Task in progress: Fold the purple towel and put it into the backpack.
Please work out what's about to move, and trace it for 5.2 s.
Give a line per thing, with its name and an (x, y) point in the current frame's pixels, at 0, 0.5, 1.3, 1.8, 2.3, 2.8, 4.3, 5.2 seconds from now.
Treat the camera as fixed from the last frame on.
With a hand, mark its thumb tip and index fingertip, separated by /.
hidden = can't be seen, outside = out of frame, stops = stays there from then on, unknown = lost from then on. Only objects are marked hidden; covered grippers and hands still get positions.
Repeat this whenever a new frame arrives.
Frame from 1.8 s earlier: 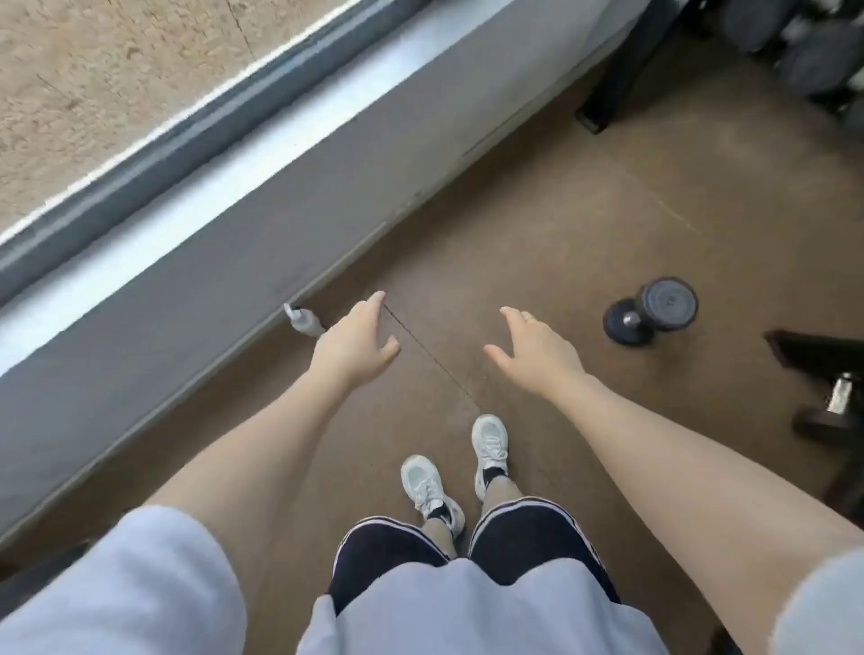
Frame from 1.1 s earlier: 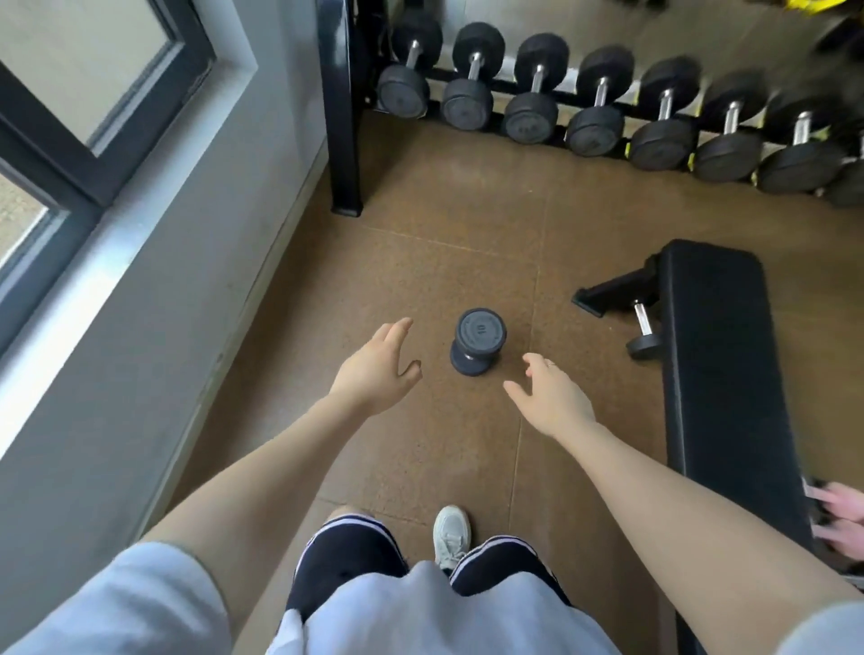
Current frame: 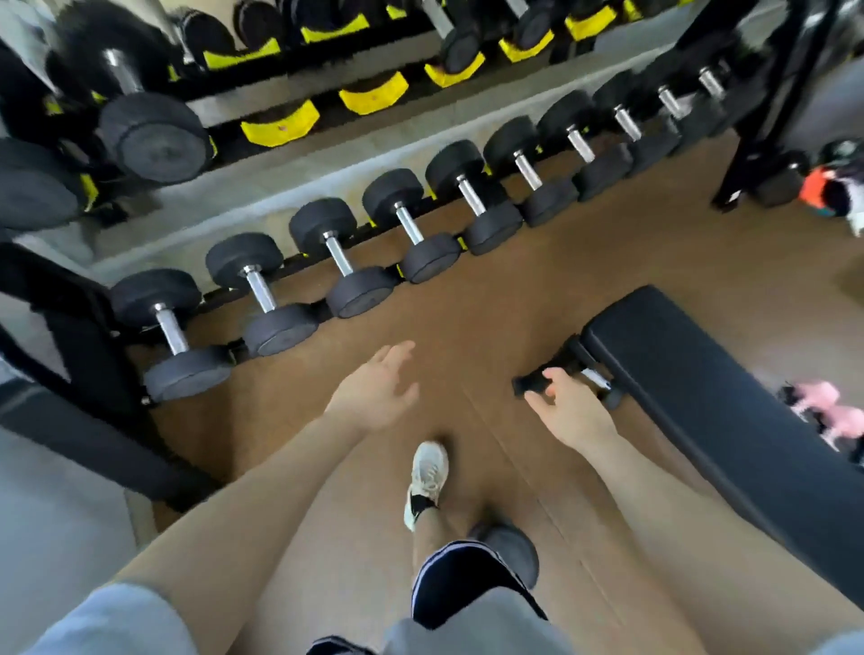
left hand: (414, 380)/(413, 336) (470, 151)/(471, 130) (712, 84)/(724, 76) (804, 15)/(809, 7) outside outside outside outside
right hand: (529, 388)/(544, 370) (543, 197)/(558, 193) (759, 129)/(772, 141) (855, 52)/(863, 62) outside outside outside outside

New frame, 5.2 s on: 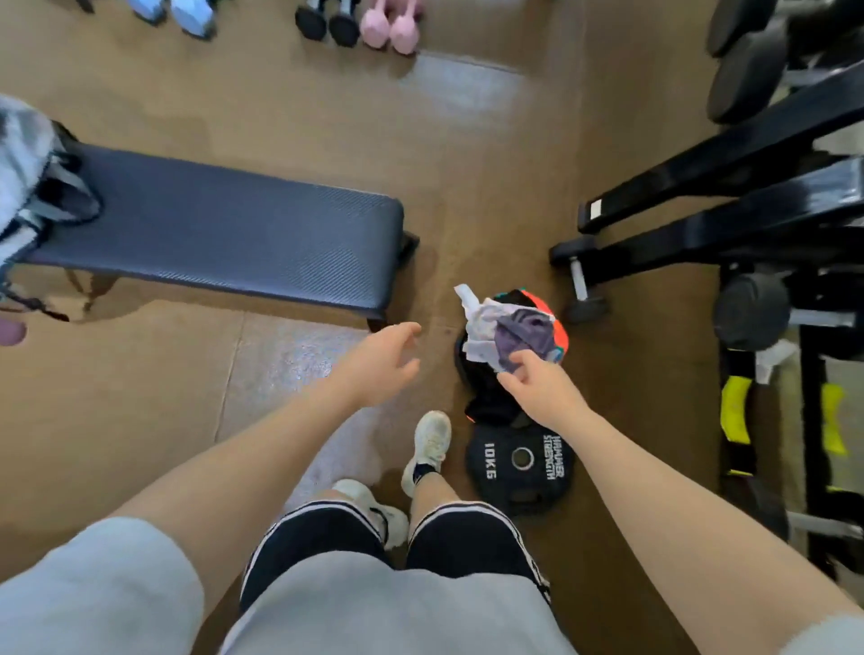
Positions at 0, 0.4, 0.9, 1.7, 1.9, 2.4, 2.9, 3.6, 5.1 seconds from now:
purple towel: (524, 335) (524, 335) (521, 337) (546, 348) (486, 353) (261, 261) (140, 224) (144, 200) (250, 215)
left hand: (420, 357)/(419, 320) (489, 320)/(491, 303) (483, 317)/(486, 307) (563, 297)/(561, 324) (510, 308)/(509, 319) (231, 219)/(236, 211) (94, 170)/(106, 160) (37, 128)/(53, 127) (320, 216)/(301, 183)
right hand: (500, 374)/(509, 361) (525, 347)/(529, 345) (526, 335)/(527, 333) (557, 320)/(552, 327) (505, 322)/(494, 317) (300, 230)/(275, 208) (190, 203)/(205, 208) (179, 161)/(182, 167) (372, 183)/(368, 180)

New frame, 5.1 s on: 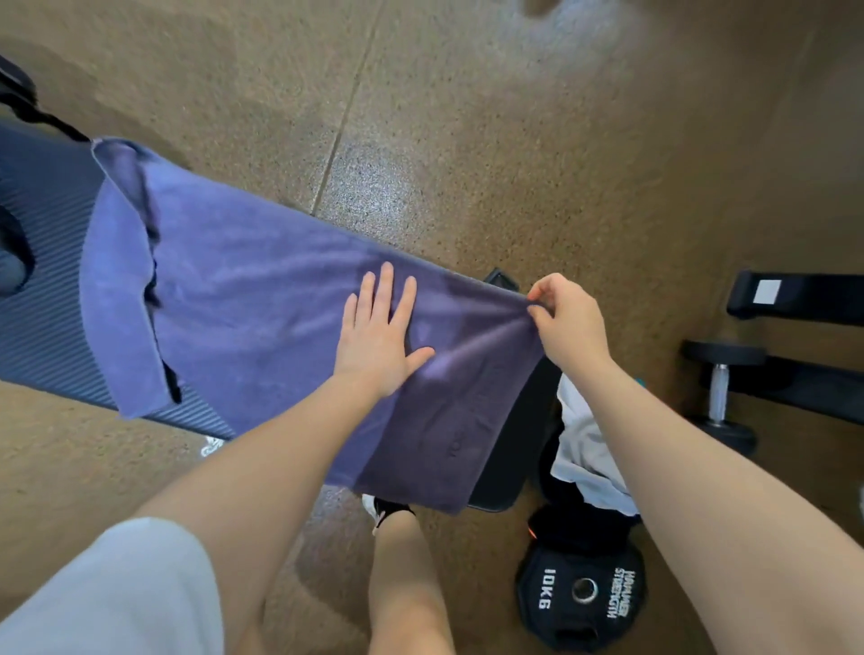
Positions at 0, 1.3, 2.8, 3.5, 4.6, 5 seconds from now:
purple towel: (311, 324) (165, 315) (261, 331) (297, 347) (226, 371) (208, 362)
left hand: (432, 343)/(409, 273) outside (438, 467)/(441, 475) (469, 512)/(456, 497) (57, 358)/(52, 355) (12, 349)/(23, 349)
right hand: (536, 304)/(531, 298) (114, 321)/(116, 268) (509, 320)/(502, 334) (564, 348)/(557, 349) (140, 287)/(136, 267) (191, 194)/(203, 185)

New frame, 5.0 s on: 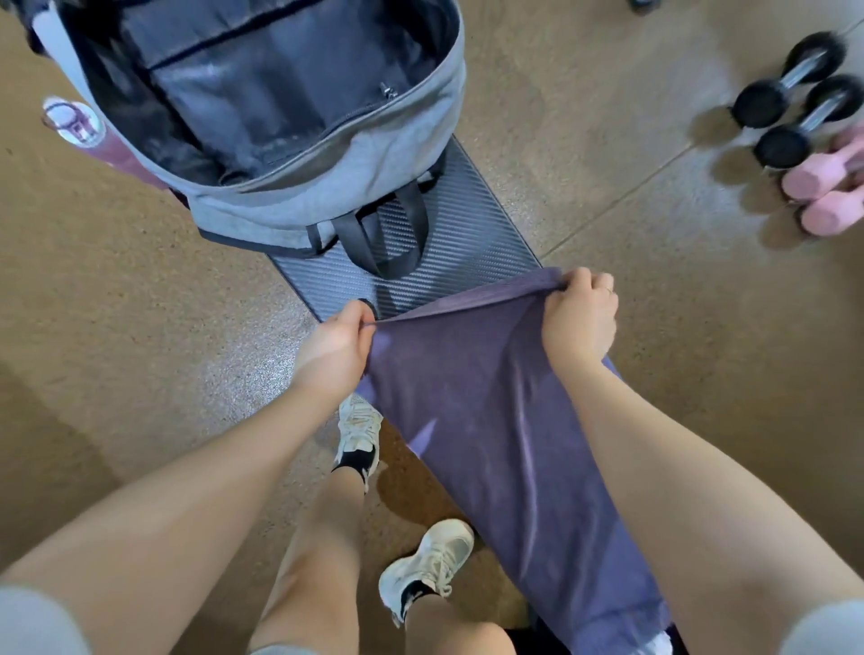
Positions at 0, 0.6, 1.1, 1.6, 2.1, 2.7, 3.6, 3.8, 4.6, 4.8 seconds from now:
purple towel: (506, 432) (512, 441) (508, 388) (576, 449) (572, 474) (563, 474) outside (689, 441) (607, 544) (604, 520)
left hand: (368, 322)/(367, 322) (341, 332)/(343, 332) (363, 261)/(362, 253) (559, 501)/(571, 514) (581, 601)/(569, 602) (604, 346)/(592, 324) (715, 349)/(746, 356) (559, 390)/(566, 386) (493, 486)/(503, 490) (546, 419)/(566, 428)
right hand: (562, 294)/(567, 288) (542, 259)/(554, 253) (585, 219)/(598, 215) (690, 444)/(705, 448) (671, 530)/(669, 530) (673, 527)/(669, 522) outside (724, 581)/(716, 576) (643, 643)/(634, 637) (679, 589)/(672, 584)

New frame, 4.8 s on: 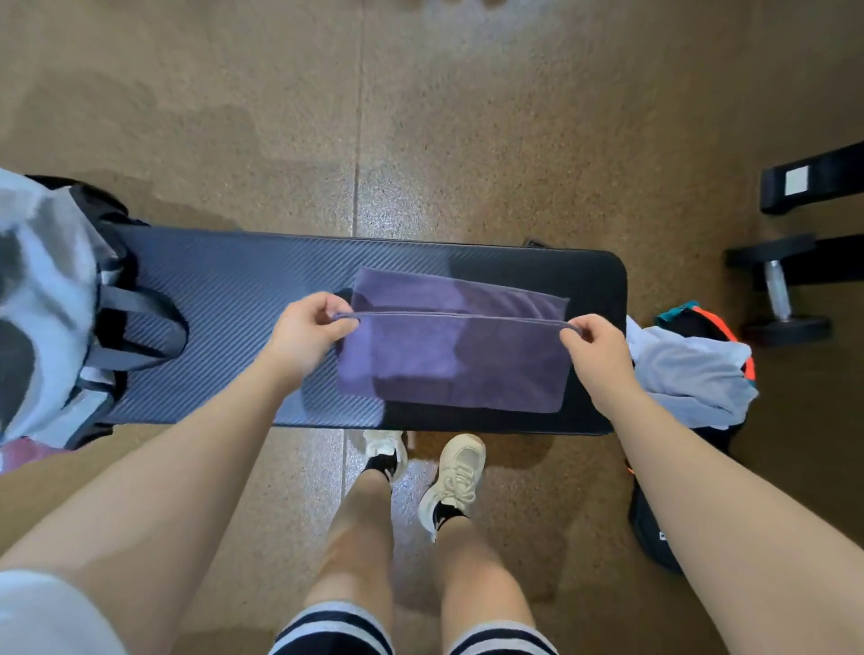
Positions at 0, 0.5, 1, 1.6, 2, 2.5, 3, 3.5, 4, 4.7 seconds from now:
purple towel: (455, 344) (458, 334) (449, 332) (448, 333) (444, 332) (415, 329) (412, 325) (444, 314) (445, 328) (440, 323)
left hand: (346, 328)/(346, 322) (361, 270)/(356, 256) (423, 356)/(393, 285) (473, 376)/(471, 314) (482, 387)/(503, 320) (433, 319)/(439, 301) (361, 340)/(333, 319) (444, 347)/(437, 335) (442, 408)/(448, 374) (435, 416)/(420, 344)
right hand: (565, 328)/(560, 330) (568, 296)/(574, 290) (443, 344)/(453, 298) (542, 338)/(579, 311) (527, 349)/(541, 334) (441, 348)/(439, 291) (423, 371)/(434, 295) (424, 350)/(444, 294) (489, 371)/(448, 320) (454, 347)/(435, 338)

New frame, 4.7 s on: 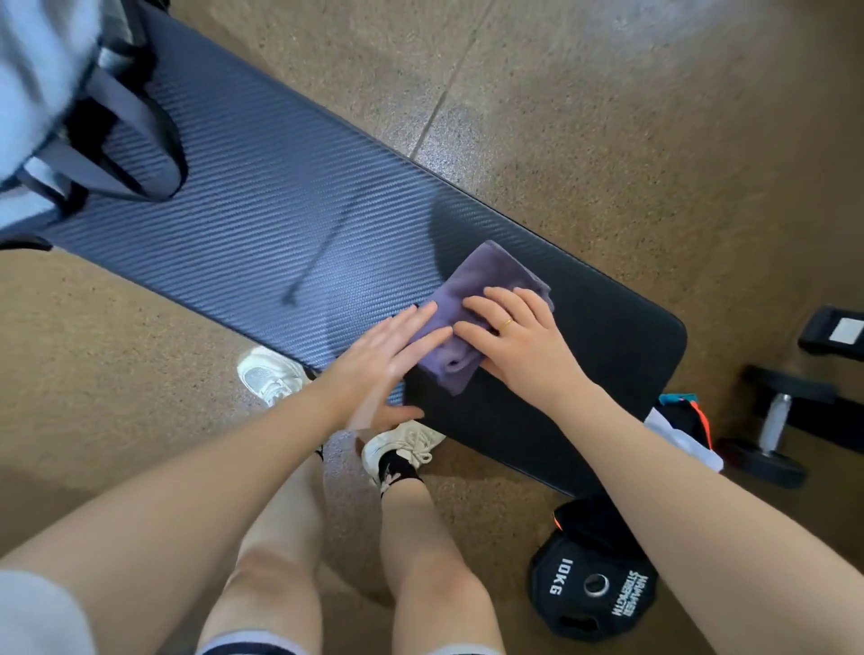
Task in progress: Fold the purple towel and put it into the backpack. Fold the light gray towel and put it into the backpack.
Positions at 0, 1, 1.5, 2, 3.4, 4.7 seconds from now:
purple towel: (475, 311) outside outside outside hidden hidden
gray and black backpack: (61, 101) (61, 101) (61, 101) outside outside hidden
left hand: (425, 408)/(447, 323) outside outside outside outside outside
right hand: (479, 344)/(462, 323) outside outside outside outside outside

